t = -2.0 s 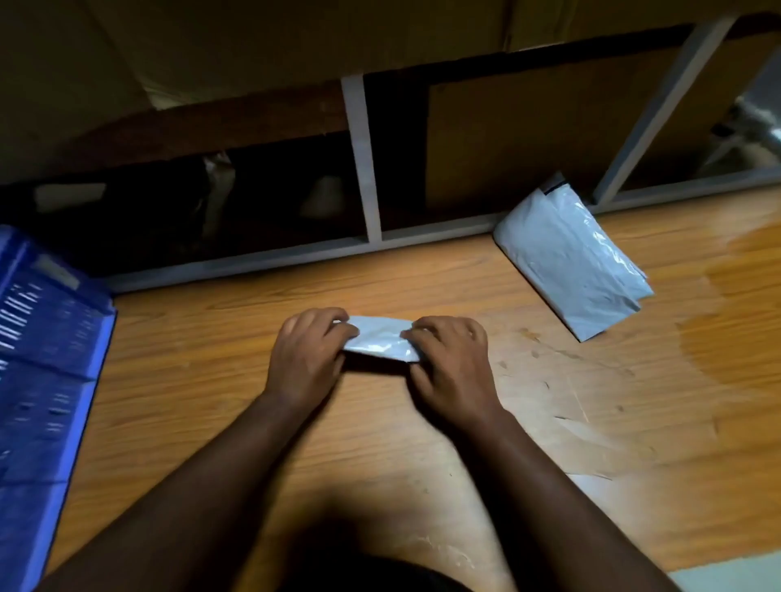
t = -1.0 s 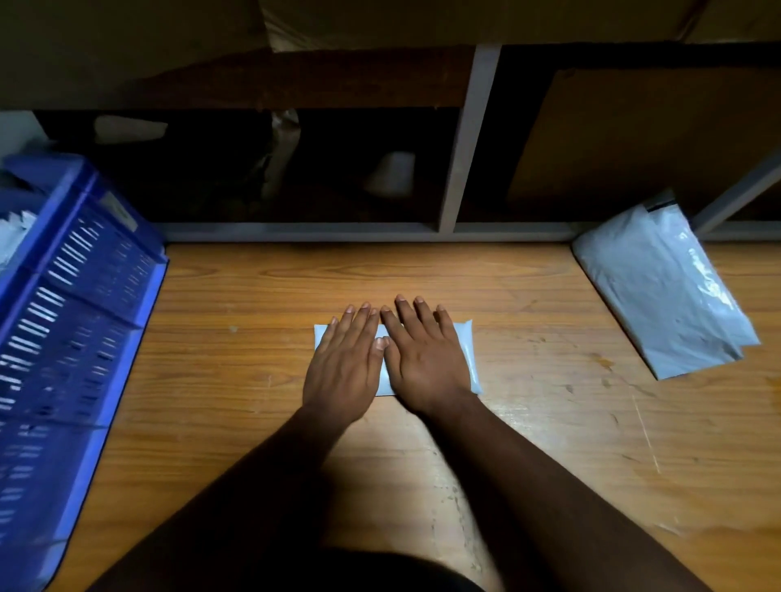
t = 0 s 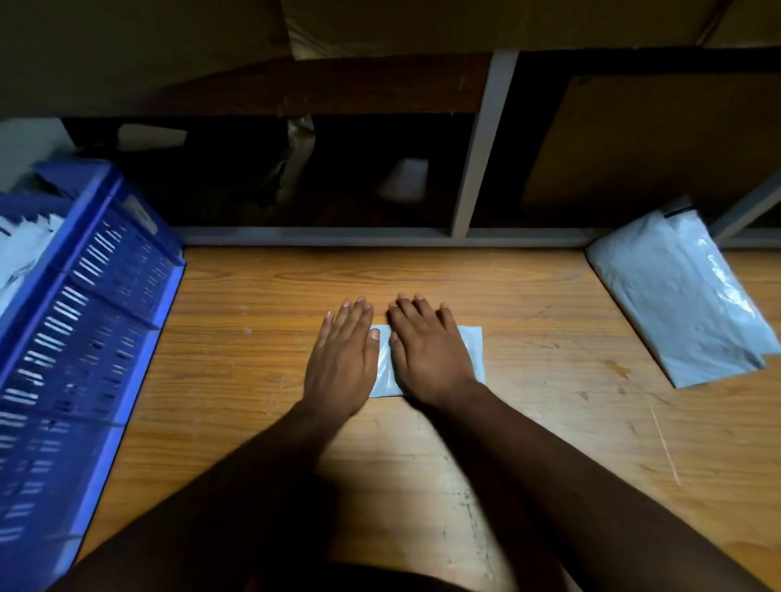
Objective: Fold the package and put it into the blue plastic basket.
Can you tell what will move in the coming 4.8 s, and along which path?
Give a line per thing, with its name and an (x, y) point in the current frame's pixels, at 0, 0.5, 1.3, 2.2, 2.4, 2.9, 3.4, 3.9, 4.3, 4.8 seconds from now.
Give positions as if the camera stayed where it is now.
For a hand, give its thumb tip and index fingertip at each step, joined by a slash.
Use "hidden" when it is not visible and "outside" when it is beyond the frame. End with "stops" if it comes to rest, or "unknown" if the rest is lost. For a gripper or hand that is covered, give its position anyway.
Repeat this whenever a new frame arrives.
light grey plastic mailer package: (400, 361) (394, 361) (403, 361) (399, 362) (400, 363) (400, 363) (402, 368) (413, 313) (417, 367) (419, 362)
left hand: (371, 332)/(367, 306) (368, 341)/(362, 310) (403, 339)/(398, 309) (385, 344)/(367, 309) (382, 347)/(357, 309) (391, 340)/(386, 313) (362, 353)/(363, 323) (350, 324)/(357, 317) (371, 393)/(375, 375) (405, 347)/(399, 318)
right hand: (395, 335)/(395, 309) (383, 342)/(383, 310) (416, 341)/(417, 308) (409, 350)/(413, 313) (420, 349)/(427, 311) (402, 349)/(404, 315) (440, 355)/(440, 322) (490, 339)/(483, 323) (462, 392)/(458, 374) (409, 353)/(412, 317)

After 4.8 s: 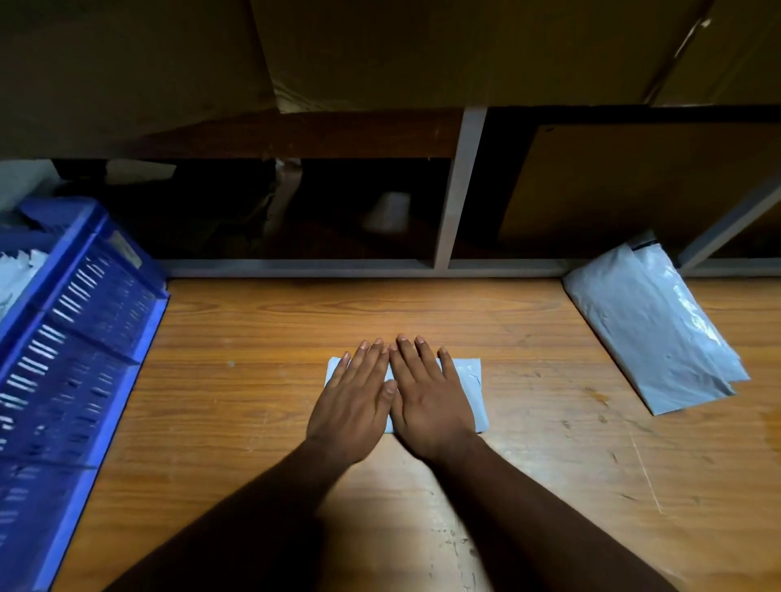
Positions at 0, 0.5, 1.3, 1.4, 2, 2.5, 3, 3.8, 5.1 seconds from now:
light grey plastic mailer package: (404, 394) (405, 398) (402, 396) (402, 396) (401, 403) (317, 437) outside outside outside
left hand: (389, 380)/(383, 350) (390, 378)/(376, 344) (389, 376)/(378, 336) (397, 378)/(393, 349) (368, 391)/(354, 352) (291, 399)/(293, 397) outside outside outside
right hand: (393, 386)/(396, 349) (397, 381)/(402, 347) (420, 370)/(428, 333) (404, 378)/(406, 344) (432, 390)/(447, 352) (377, 408)/(375, 387) outside outside outside

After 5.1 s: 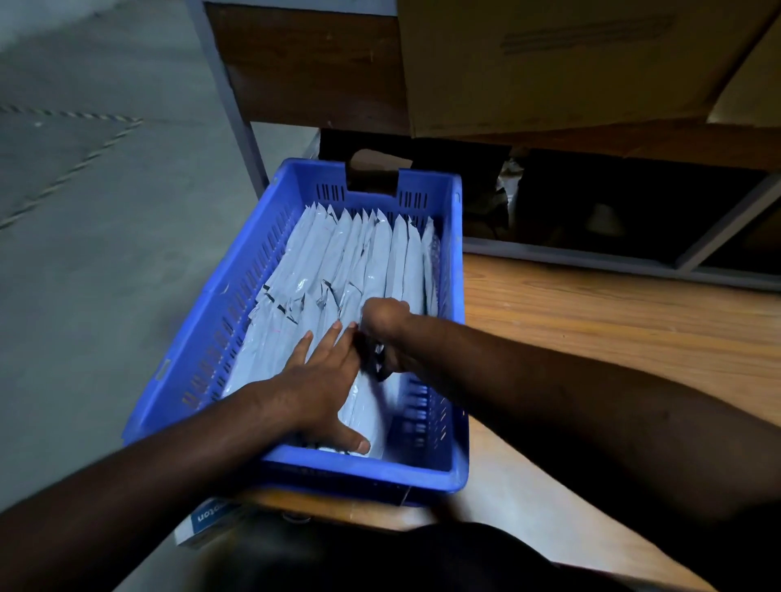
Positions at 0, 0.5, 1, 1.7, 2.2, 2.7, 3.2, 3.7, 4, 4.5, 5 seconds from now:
light grey plastic mailer package: (375, 397) (397, 407) hidden hidden hidden hidden hidden hidden hidden hidden hidden
light grey plastic mailer package: outside outside outside outside (739, 364) (700, 368) (690, 370) (704, 368) (700, 369) (713, 367) (692, 369)
left hand: (369, 444)/(364, 327) (445, 323)/(447, 288) outside/(777, 329) outside (742, 365)/(705, 339) (697, 358)/(664, 342) (666, 353)/(647, 328) (684, 343)/(654, 320) (681, 351)/(652, 326) (727, 341)/(673, 315) (695, 351)/(666, 326)
right hand: (379, 320)/(381, 337) (520, 251)/(512, 240) outside outside (759, 380)/(737, 343) (712, 373)/(691, 339) (680, 358)/(664, 332) (685, 345)/(663, 324) (670, 360)/(656, 329) (707, 347)/(683, 322) (695, 356)/(680, 329)

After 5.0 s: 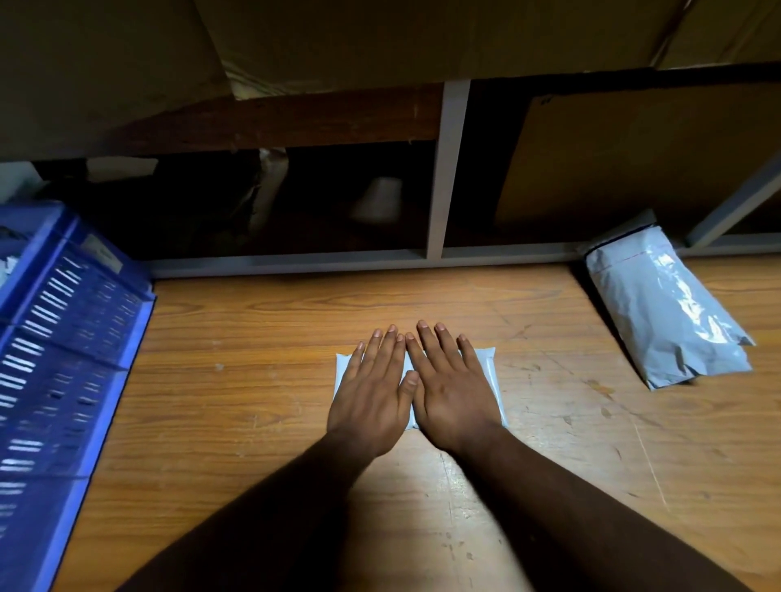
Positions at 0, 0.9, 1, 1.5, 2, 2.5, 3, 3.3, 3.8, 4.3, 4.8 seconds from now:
light grey plastic mailer package: (419, 389) (419, 400) (422, 400) (416, 399) (418, 400) (418, 403) (411, 391) (407, 376) (402, 409) (409, 397) (408, 401)
left hand: (408, 372)/(397, 338) (395, 371)/(394, 336) (402, 377)/(398, 342) (401, 384)/(387, 342) (401, 381)/(393, 341) (372, 380)/(366, 350) (350, 353)/(361, 346) (340, 389)/(355, 375) (369, 410)/(378, 396) (387, 386)/(378, 350) (396, 382)/(380, 346)
right hand: (417, 375)/(415, 338) (427, 369)/(433, 330) (410, 379)/(413, 341) (412, 384)/(413, 343) (413, 382)/(417, 345) (468, 376)/(468, 354) (476, 345)/(473, 345) (485, 382)/(479, 376) (436, 401)/(433, 389) (398, 386)/(394, 350) (400, 385)/(396, 345)

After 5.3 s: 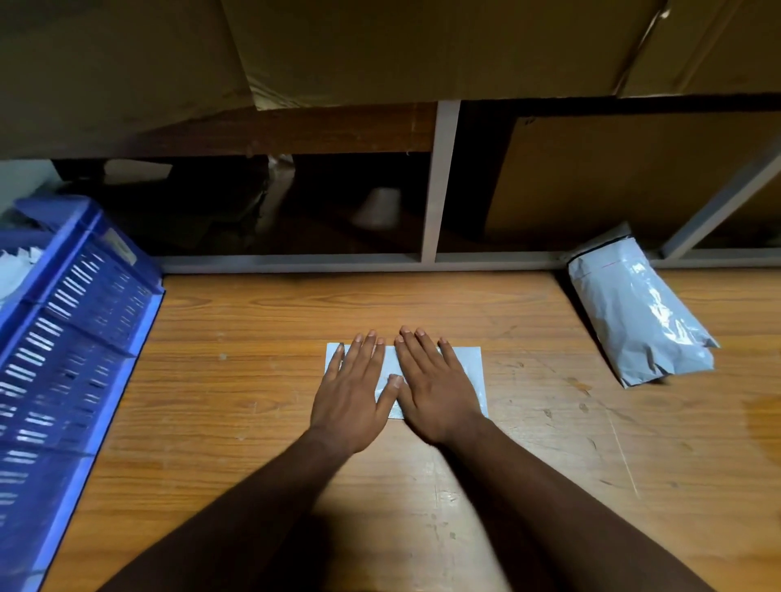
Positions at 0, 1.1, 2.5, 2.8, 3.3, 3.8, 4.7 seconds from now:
light grey plastic mailer package: (404, 381) (406, 381) (188, 389) outside outside outside outside
left hand: (392, 375)/(377, 336) (390, 372)/(374, 332) (107, 373)/(131, 360) outside outside outside outside
right hand: (399, 374)/(405, 338) (430, 364)/(442, 329) (218, 382)/(225, 355) outside outside outside outside

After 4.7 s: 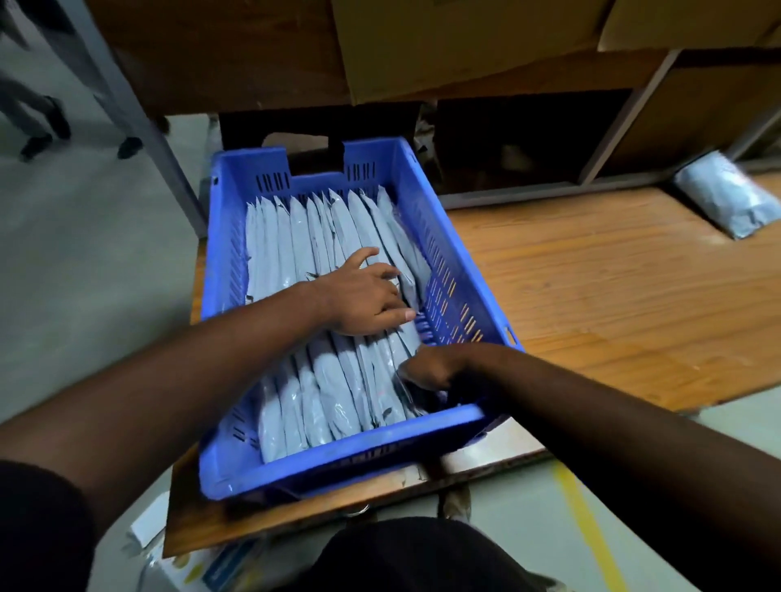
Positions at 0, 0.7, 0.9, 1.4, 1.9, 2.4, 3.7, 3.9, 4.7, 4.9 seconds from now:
light grey plastic mailer package: (411, 378) (415, 363) (415, 363) hidden hidden hidden hidden hidden hidden hidden
light grey plastic mailer package: (727, 193) (727, 193) (727, 193) (727, 193) (727, 193) (735, 183) (612, 260) stops
left hand: (407, 311)/(397, 317) (442, 253)/(454, 235) (495, 235)/(502, 221) (647, 212)/(647, 203) (709, 215)/(708, 208) (713, 202)/(713, 193) (612, 239)/(584, 232) (603, 240)/(580, 232) (608, 237)/(579, 235) (609, 236)/(584, 229)
right hand: (408, 374)/(408, 385) (481, 283)/(473, 244) (546, 261)/(543, 232) (691, 238)/(685, 222) (742, 213)/(749, 193) (731, 212)/(751, 184) (618, 241)/(599, 235) (618, 238)/(600, 228) (616, 236)/(593, 229) (612, 237)/(590, 228)

